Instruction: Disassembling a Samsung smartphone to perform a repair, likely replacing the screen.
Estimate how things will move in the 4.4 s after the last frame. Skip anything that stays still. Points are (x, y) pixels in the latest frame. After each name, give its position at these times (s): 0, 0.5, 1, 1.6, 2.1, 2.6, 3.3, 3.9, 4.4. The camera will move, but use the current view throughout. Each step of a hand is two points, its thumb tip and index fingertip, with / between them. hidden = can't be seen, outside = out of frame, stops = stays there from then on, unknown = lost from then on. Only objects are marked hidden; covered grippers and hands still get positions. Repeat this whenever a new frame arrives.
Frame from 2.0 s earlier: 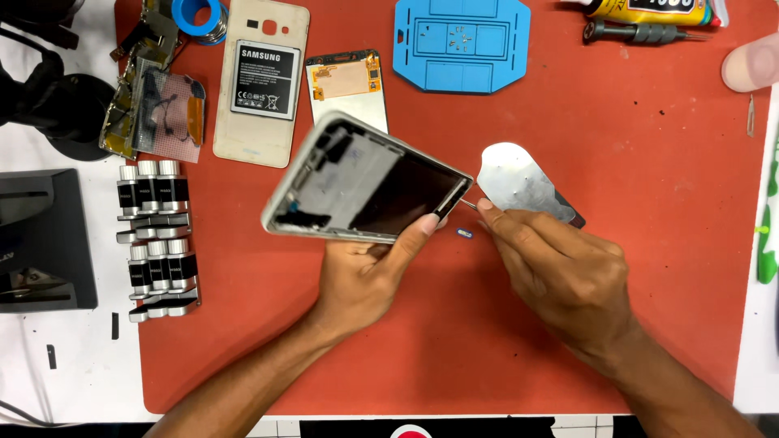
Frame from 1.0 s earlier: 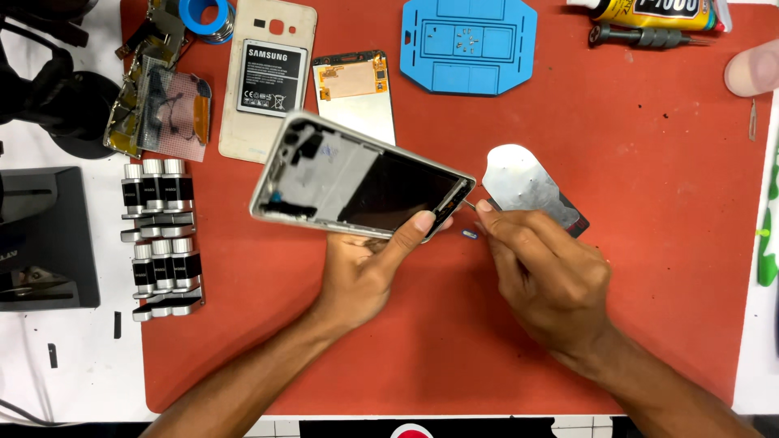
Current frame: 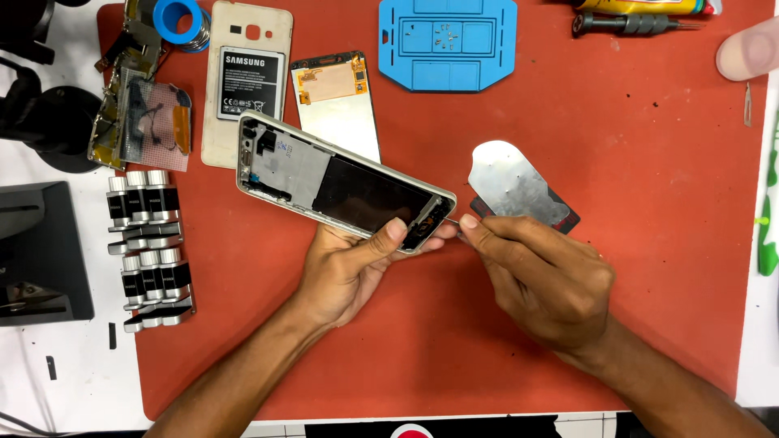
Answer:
silver smartphone chassis: (344, 184) (344, 223) (337, 225) (349, 229) (343, 219) (342, 215) (344, 227) (348, 234) (350, 216)
metal tweezers with black grip: (505, 238) (505, 232) (503, 227) (514, 240) (508, 239) (510, 254) (518, 255) (516, 240) (511, 239)
left hand: (403, 225)/(428, 202) (431, 230)/(449, 206) (429, 234)/(448, 204) (437, 237)/(458, 222) (427, 247)/(448, 212) (420, 257)/(444, 231) (433, 245)/(456, 221) stops
right hand: (482, 226)/(470, 228) (471, 214)/(464, 204) (494, 210)/(465, 202) (513, 223)/(471, 200) (509, 216)/(474, 217) (511, 235)/(472, 232) (517, 246)/(478, 214) (505, 213)/(475, 217) (513, 216)/(476, 222)

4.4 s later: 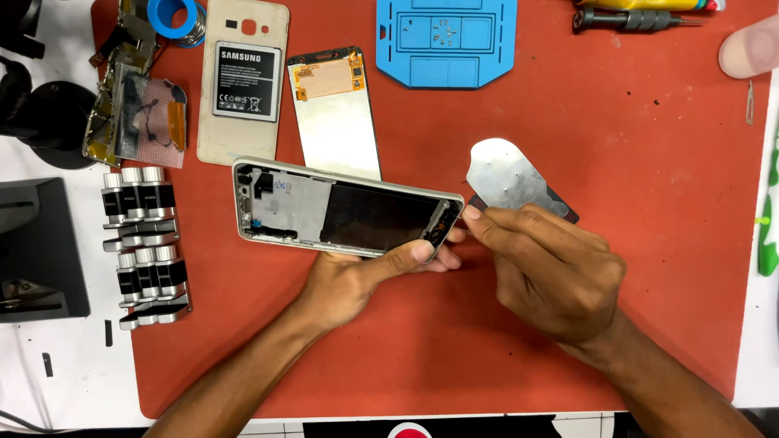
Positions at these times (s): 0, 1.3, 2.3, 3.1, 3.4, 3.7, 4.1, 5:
silver smartphone chassis: (347, 213) (350, 180) (403, 279) (393, 273) (394, 270) (395, 269) stops
metal tweezers with black grip: (509, 237) (530, 224) (525, 268) (515, 243) (508, 241) (510, 242) (510, 238) (512, 232)
left hand: (430, 247)/(452, 220) (407, 216)/(428, 210) (333, 215)/(414, 156) (338, 224)/(426, 185) (338, 222)/(432, 177) (347, 227)/(434, 180) (352, 222)/(437, 190) (362, 223)/(434, 195)
right hand: (512, 213)/(474, 219) (497, 216)/(498, 202) (450, 289)/(470, 248) (492, 234)/(493, 220) (481, 229)/(473, 229) (479, 229)/(459, 227) (486, 228)/(463, 232) (496, 216)/(466, 230)

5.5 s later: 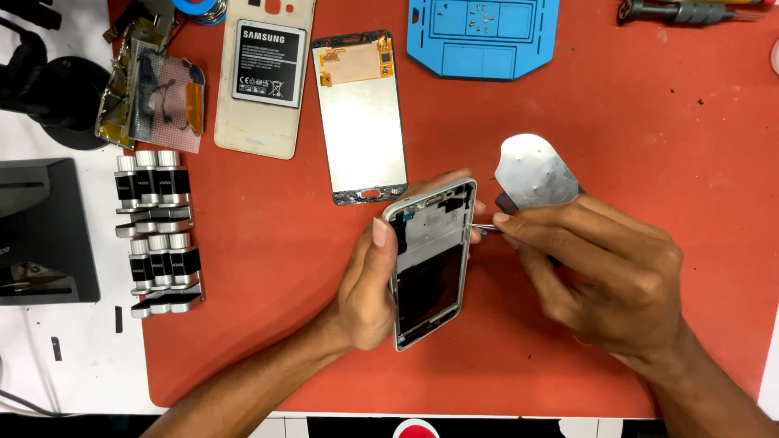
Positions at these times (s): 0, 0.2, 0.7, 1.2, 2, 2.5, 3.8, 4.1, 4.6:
silver smartphone chassis: (430, 262) (422, 259) (426, 260) (429, 261) (413, 256) (418, 271) (416, 258) stops
metal tweezers with black grip: (548, 237) (545, 240) (555, 246) (560, 243) (557, 246) (550, 268) (552, 262) (550, 261) (559, 266)
left hand: (382, 221)/(462, 178) (374, 225)/(444, 161) (379, 237)/(448, 166) (383, 245)/(451, 168) (345, 179)/(425, 133) (374, 164)/(451, 174) (359, 167)/(451, 163) (361, 169)/(453, 163) (363, 179)/(457, 176)
right hand: (519, 226)/(508, 230) (507, 227)/(497, 227) (509, 227)/(492, 230) (541, 225)/(497, 233) (523, 228)/(517, 235) (511, 250)/(504, 259) (519, 237)/(514, 251) (509, 245)/(503, 256) (512, 256)/(496, 250)

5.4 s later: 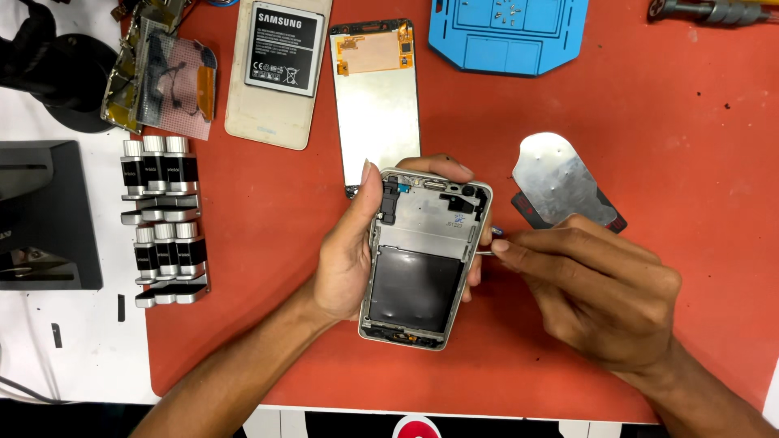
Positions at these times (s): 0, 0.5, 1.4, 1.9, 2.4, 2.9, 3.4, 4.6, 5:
silver smartphone chassis: (425, 258) (425, 255) (419, 258) (417, 259) (426, 249) (413, 240) (420, 229) (467, 205) (475, 235)
metal tweezers with black grip: (554, 259) (554, 258) (545, 259) (543, 259) (557, 255) (555, 241) (552, 269) (623, 229) (605, 264)
left hand: (371, 163)/(467, 179) (373, 159)/(469, 178) (377, 157)/(467, 181) (378, 154)/(465, 180) (380, 155)/(482, 168) (356, 155)/(476, 147) (353, 175)/(431, 108) (460, 221)/(397, 129) (460, 236)/(385, 197)
right hand: (518, 247)/(505, 254) (527, 237)/(500, 251) (513, 241)/(495, 257) (511, 243)/(494, 257) (530, 232)/(505, 246) (539, 234)/(550, 225) (502, 279)/(522, 246) (575, 215)/(575, 200) (528, 242)/(564, 235)

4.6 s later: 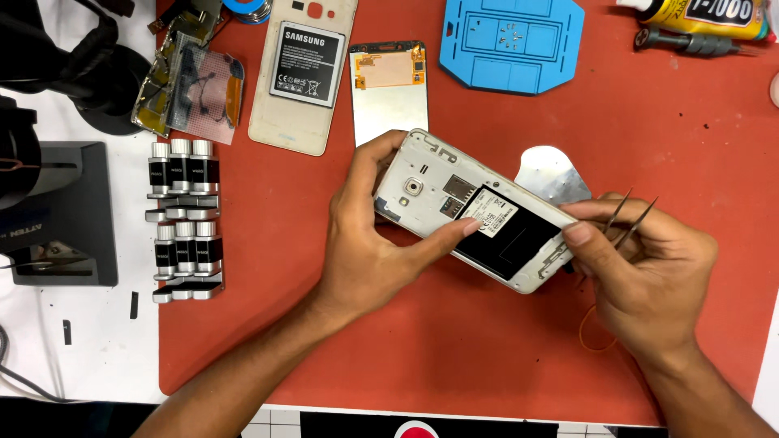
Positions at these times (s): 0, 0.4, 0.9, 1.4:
silver smartphone chassis: (476, 212) (483, 239) (495, 242) (480, 234)
metal tweezers with black grip: (618, 236) (603, 268) (606, 266) (580, 261)
left hand: (472, 224)/(415, 140) (471, 239)/(404, 200) (479, 235)/(420, 206) (466, 221)/(411, 198)
right hand: (574, 223)/(574, 210) (531, 248)/(564, 241) (546, 240)/(571, 231) (514, 257)/(541, 211)

